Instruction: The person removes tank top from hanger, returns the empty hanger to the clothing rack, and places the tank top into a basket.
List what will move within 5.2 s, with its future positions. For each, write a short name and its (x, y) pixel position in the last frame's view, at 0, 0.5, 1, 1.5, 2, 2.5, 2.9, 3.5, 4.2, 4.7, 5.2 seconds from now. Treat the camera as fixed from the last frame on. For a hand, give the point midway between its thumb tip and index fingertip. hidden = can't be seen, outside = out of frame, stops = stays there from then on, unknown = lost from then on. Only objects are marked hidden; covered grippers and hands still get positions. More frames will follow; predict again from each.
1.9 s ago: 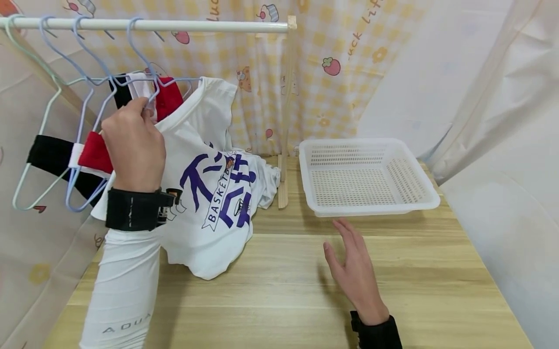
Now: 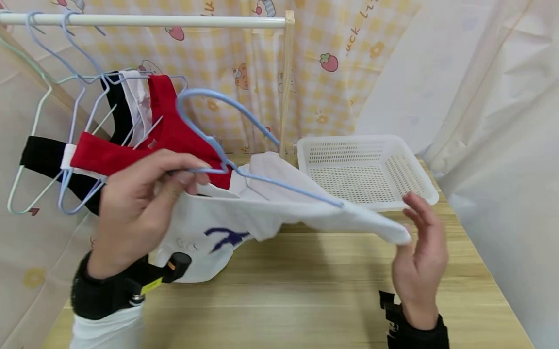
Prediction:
white printed tank top: (245, 213) (272, 241) (276, 243) (275, 241) (277, 240) (277, 239) (273, 233) (278, 234) (265, 239) stops
blue wire hanger: (231, 182) (281, 210) (271, 229) (258, 235) (249, 234) (249, 233) (258, 234) (268, 230) (182, 187) (166, 142) hidden
left hand: (195, 169) (254, 208) (261, 233) (251, 238) (240, 237) (241, 235) (250, 234) (260, 225) (167, 181) (149, 126) unknown
right hand: (405, 210) (367, 224) (332, 236) (344, 235) (364, 228) (367, 227) (336, 235) (290, 253) (310, 251) (330, 250) unknown

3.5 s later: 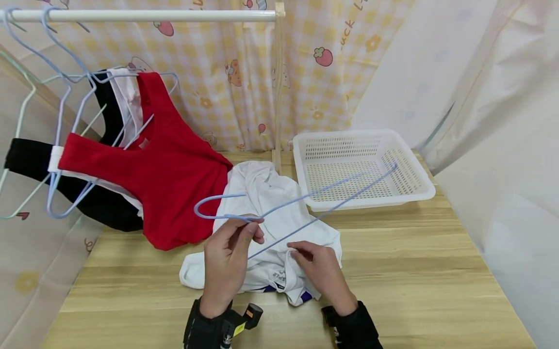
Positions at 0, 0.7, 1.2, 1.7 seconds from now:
white printed tank top: (274, 233) (262, 238) stops
blue wire hanger: (264, 229) (174, 188) (156, 141) hidden
left hand: (255, 225) (157, 182) (137, 126) unknown
right hand: (287, 252) (307, 249) (327, 248) unknown

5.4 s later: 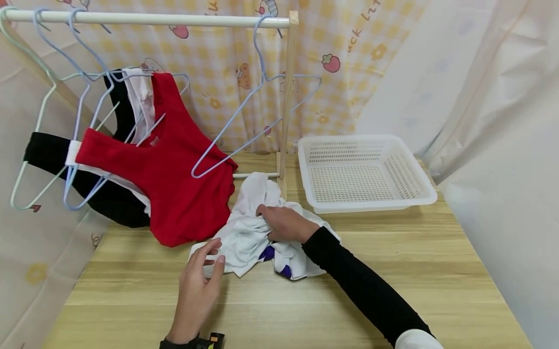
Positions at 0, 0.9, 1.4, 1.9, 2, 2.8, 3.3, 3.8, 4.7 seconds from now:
white printed tank top: (258, 233) (318, 173) (370, 143) (358, 171) (357, 171) (363, 171) stops
left hand: (218, 250) (226, 242) (232, 239) (237, 237) (240, 236) (248, 234) (255, 228) (255, 223) (117, 102)
right hand: (260, 228) (338, 148) (390, 121) (386, 162) (385, 166) (370, 139) (361, 182) (369, 218) (372, 226)

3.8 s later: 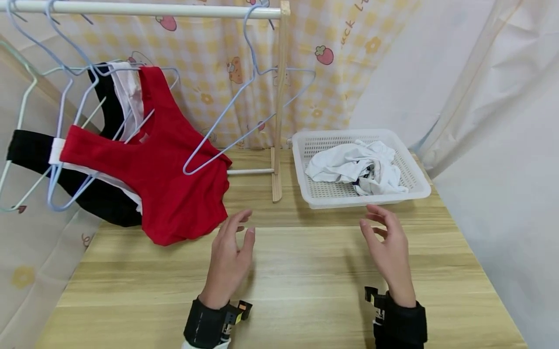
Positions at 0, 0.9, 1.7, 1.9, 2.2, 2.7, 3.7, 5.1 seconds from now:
red tank top: (169, 166) (169, 166) (168, 161) (169, 160) (170, 176) (181, 198) (243, 217) (260, 231)
blue wire hanger: (102, 99) (102, 99) (99, 84) (95, 78) (113, 110) (154, 179) (283, 227) (239, 215)
left hand: (249, 220) (100, 98) (78, 83) (71, 76) (83, 100) (126, 177) (257, 228) (222, 217)
right hand: (364, 213) (367, 221) (365, 224) (364, 224) (363, 225) (361, 226) (348, 224) (387, 222)

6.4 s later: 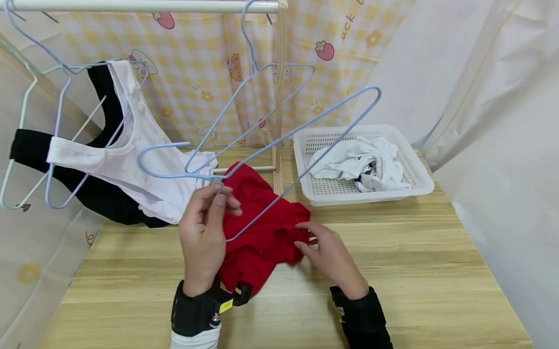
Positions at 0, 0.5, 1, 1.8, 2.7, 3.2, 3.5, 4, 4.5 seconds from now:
red tank top: (256, 231) (246, 229) (246, 229) (246, 229) (246, 229) (246, 229) (246, 229) (246, 229) (241, 227)
blue wire hanger: (238, 190) (121, 193) (117, 176) (178, 99) (222, 93) stops
left hand: (220, 194) (93, 200) (96, 181) (160, 87) (204, 78) (190, 91) (195, 135) (195, 198) (191, 216)
right hand: (293, 238) (310, 234) (311, 236) (315, 241) (314, 239) (300, 236) (278, 235) (237, 233) (228, 220)

